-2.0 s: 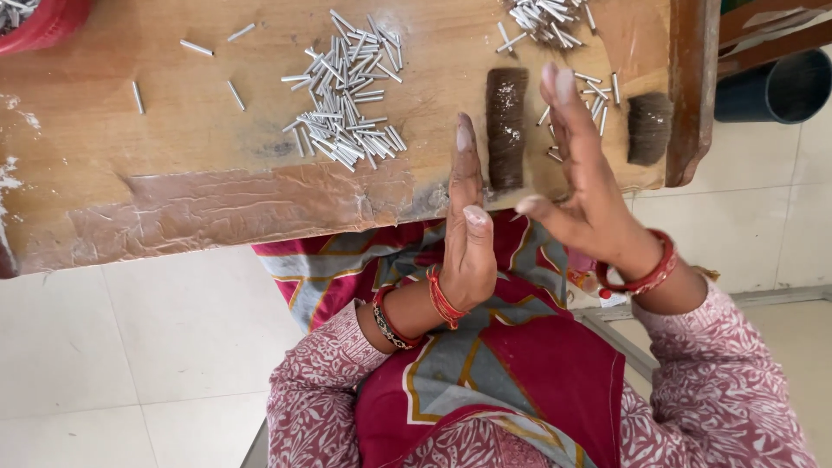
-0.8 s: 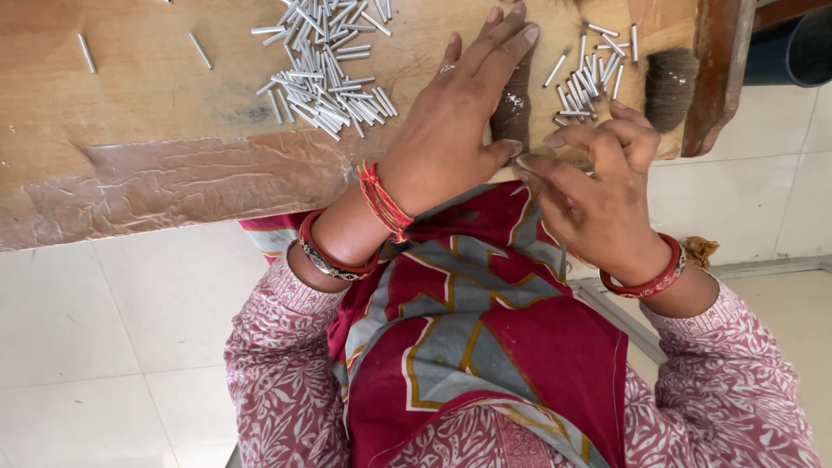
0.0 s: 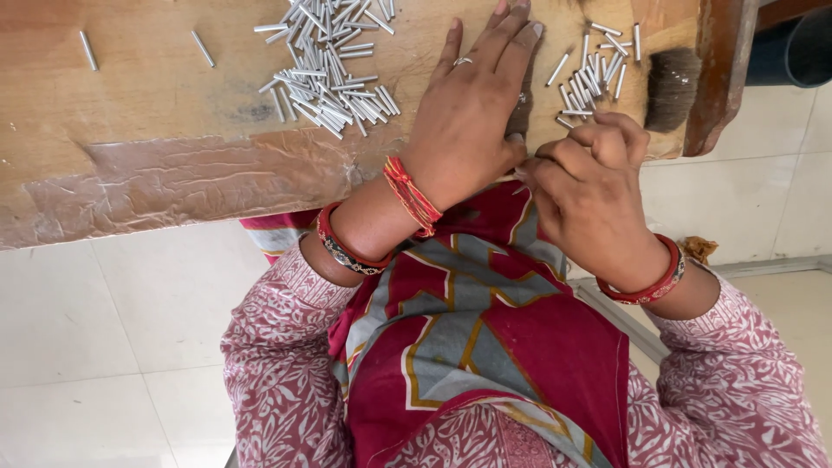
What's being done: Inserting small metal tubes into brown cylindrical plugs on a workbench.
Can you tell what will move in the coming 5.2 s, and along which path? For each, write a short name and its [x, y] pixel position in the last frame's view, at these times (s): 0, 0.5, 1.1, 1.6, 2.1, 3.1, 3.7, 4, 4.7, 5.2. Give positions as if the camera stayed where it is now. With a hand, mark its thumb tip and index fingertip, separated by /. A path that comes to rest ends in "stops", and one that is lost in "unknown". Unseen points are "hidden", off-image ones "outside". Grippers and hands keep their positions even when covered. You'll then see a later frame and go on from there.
small silver metal tube: hidden hidden hidden hidden hidden [529, 209] [524, 186] [526, 199] [530, 207] hidden
small tuft of brown hair: hidden [512, 164] [516, 192] [520, 205] [521, 182] [538, 210] [521, 182] [516, 183] [524, 197] hidden
left hand: [508, 141]/[530, 28] [502, 131]/[494, 51] [506, 200]/[503, 194] [509, 203]/[511, 206] [341, 31]/[343, 40] [509, 197]/[510, 186] [501, 181]/[495, 169] [502, 191]/[500, 177] [509, 200]/[506, 191] [503, 135]/[509, 123]
right hand: [532, 180]/[530, 173] [536, 184]/[522, 164] [533, 206]/[528, 192] [533, 214]/[528, 197] [551, 194]/[539, 180] [540, 215]/[547, 202] [538, 191]/[535, 173] [538, 199]/[531, 178] [539, 208]/[534, 187] [559, 177]/[526, 170]

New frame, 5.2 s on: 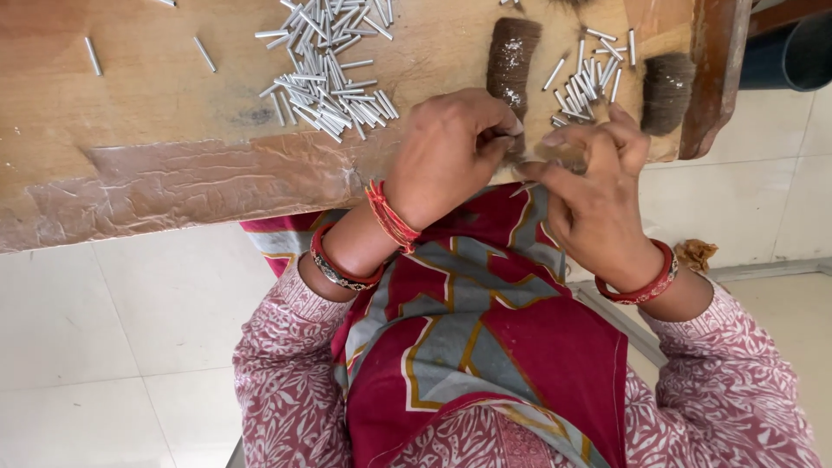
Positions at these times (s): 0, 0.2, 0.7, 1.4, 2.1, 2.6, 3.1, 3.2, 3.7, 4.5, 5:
small silver metal tube: hidden hidden hidden hidden hidden hidden hidden hidden [527, 214] [526, 197] [528, 205]
small tuft of brown hair: hidden hidden hidden [507, 176] [513, 192] [523, 206] [521, 190] [522, 191] [535, 213] [522, 193] [541, 209]
left hand: [503, 141]/[508, 129] [506, 147]/[511, 136] [505, 144]/[507, 125] [509, 134]/[501, 117] [502, 197]/[498, 189] [517, 207]/[515, 206] [338, 55]/[342, 53] [344, 58]/[344, 44] [508, 199]/[510, 188] [504, 191]/[496, 177] [504, 201]/[501, 187]
right hand: [558, 182]/[525, 175] [564, 174]/[524, 160] [531, 170]/[528, 168] [528, 182]/[520, 167] [530, 209]/[526, 193] [537, 213]/[532, 194] [549, 196]/[537, 184] [545, 197]/[537, 186] [550, 216]/[554, 209] [537, 202]/[534, 186] [527, 216]/[539, 171]

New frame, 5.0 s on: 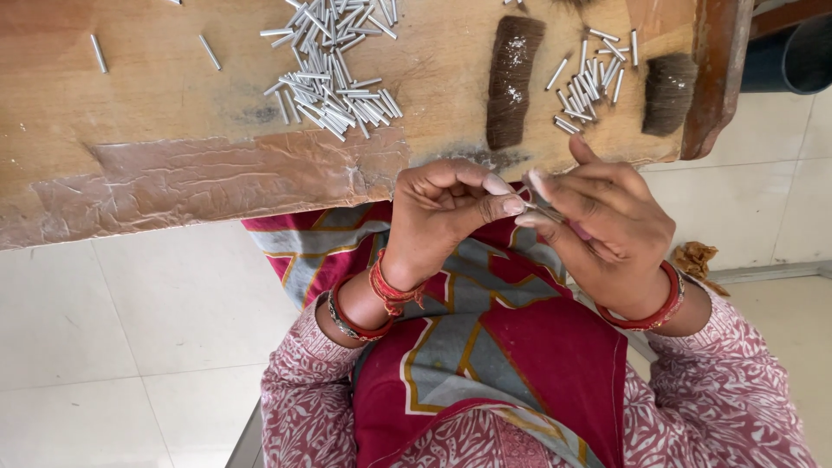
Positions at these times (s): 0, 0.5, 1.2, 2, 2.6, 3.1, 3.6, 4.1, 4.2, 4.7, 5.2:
small silver metal tube: [526, 207] [529, 209] [523, 228] hidden hidden hidden hidden hidden hidden hidden hidden
small tuft of brown hair: [539, 211] [539, 213] [516, 218] hidden hidden hidden hidden hidden hidden hidden hidden
small tuft of brown hair: hidden hidden hidden hidden hidden [507, 176] [495, 184] [516, 197] stops
left hand: [503, 203]/[500, 189] [503, 204]/[500, 191] [503, 219]/[498, 214] [502, 146]/[505, 137] [505, 150]/[502, 130] [508, 131]/[503, 120] [469, 175]/[454, 161] [507, 202]/[500, 197] [511, 207]/[504, 208] [441, 141]/[444, 134] [357, 48]/[352, 33]
right hand: [525, 217]/[538, 173] [544, 214]/[543, 192] [533, 226]/[527, 210] [558, 174]/[526, 169] [532, 179]/[522, 172] [525, 181]/[523, 169] [518, 195]/[518, 182] [522, 216]/[524, 195] [526, 223]/[526, 190] [545, 204]/[531, 193] [542, 201]/[534, 189]

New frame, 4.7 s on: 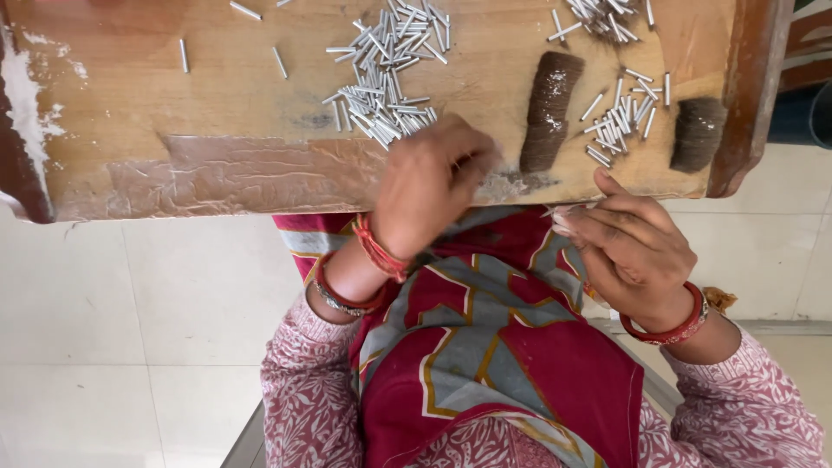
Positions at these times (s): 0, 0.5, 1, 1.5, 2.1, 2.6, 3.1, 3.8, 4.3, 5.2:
small silver metal tube: hidden hidden [556, 236] [560, 239] [555, 224] [559, 228] [589, 169] hidden hidden hidden
small tuft of brown hair: [549, 212] [553, 212] [565, 238] [557, 235] [552, 217] [550, 214] [604, 175] hidden hidden hidden
left hand: [485, 158]/[489, 151] [419, 67]/[418, 53] [539, 220]/[538, 210] [537, 226]/[538, 216] [534, 216]/[531, 206] [537, 224]/[534, 205] [545, 176]/[546, 160] [542, 166]/[543, 150] [543, 176]/[543, 149] [511, 197]/[499, 188]
right hand: [578, 226]/[567, 214] [576, 223]/[570, 210] [575, 241]/[579, 234] [561, 240]/[567, 227] [571, 226]/[566, 207] [573, 238]/[572, 215] [608, 179]/[604, 177] [569, 201]/[556, 193] [560, 200]/[557, 197] [545, 219]/[546, 203]

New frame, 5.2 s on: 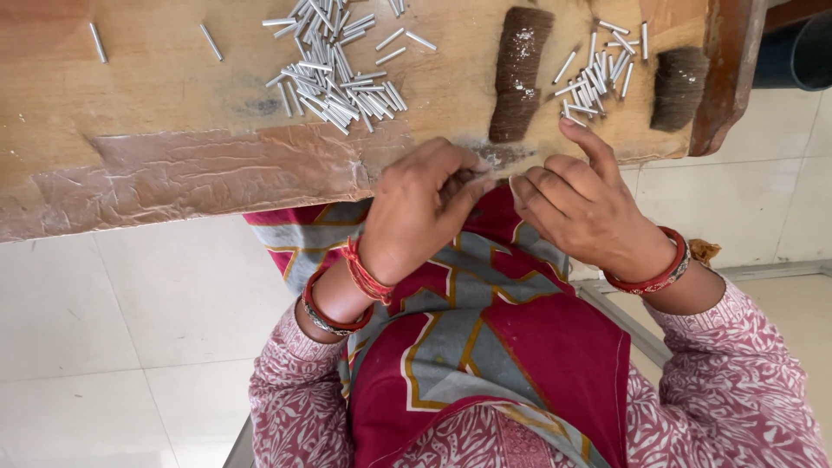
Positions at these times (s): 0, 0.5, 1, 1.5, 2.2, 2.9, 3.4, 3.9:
small silver metal tube: [421, 40] [421, 40] [421, 40] [467, 112] [534, 218] [525, 193] [529, 198] [533, 213]
small tuft of brown hair: [502, 181] [521, 199] [523, 190] [530, 184] [542, 218] [523, 188] [523, 185] [526, 202]
left hand: [482, 177]/[468, 168] [505, 206]/[500, 201] [495, 193]/[502, 189] [432, 65]/[436, 54] [515, 200]/[511, 191] [504, 188]/[497, 176] [506, 197]/[501, 183] [513, 206]/[508, 200]
right hand: [521, 196]/[520, 179] [526, 216]/[532, 188] [546, 206]/[533, 195] [555, 198]/[545, 189] [541, 220]/[549, 209] [537, 199]/[536, 180] [535, 216]/[544, 178] [544, 214]/[539, 192]

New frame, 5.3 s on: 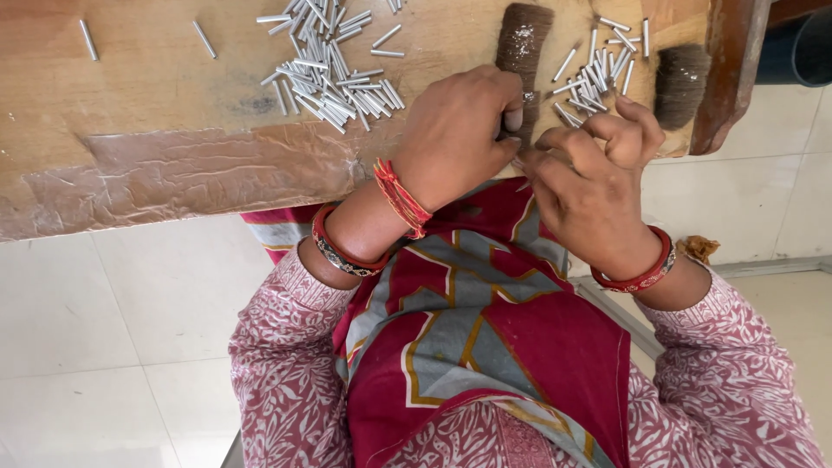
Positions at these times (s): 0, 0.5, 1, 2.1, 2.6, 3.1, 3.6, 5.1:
small silver metal tube: [387, 53] [387, 53] [387, 53] [387, 53] [513, 152] [530, 214] [530, 199] [524, 211]
small tuft of brown hair: hidden [509, 171] [501, 175] [522, 182] [528, 185] [538, 214] [524, 195] [519, 202]
left hand: [511, 140]/[504, 119] [510, 127]/[500, 111] [481, 175]/[467, 161] [436, 103]/[434, 105] [499, 163]/[508, 141] [511, 197]/[509, 186] [504, 190]/[500, 175] [509, 203]/[505, 195]
right hand: [534, 166]/[533, 166] [529, 178]/[527, 169] [517, 190]/[520, 175] [542, 192]/[536, 180] [552, 202]/[546, 191] [546, 217]/[550, 205] [535, 201]/[534, 188] [547, 212]/[530, 195]

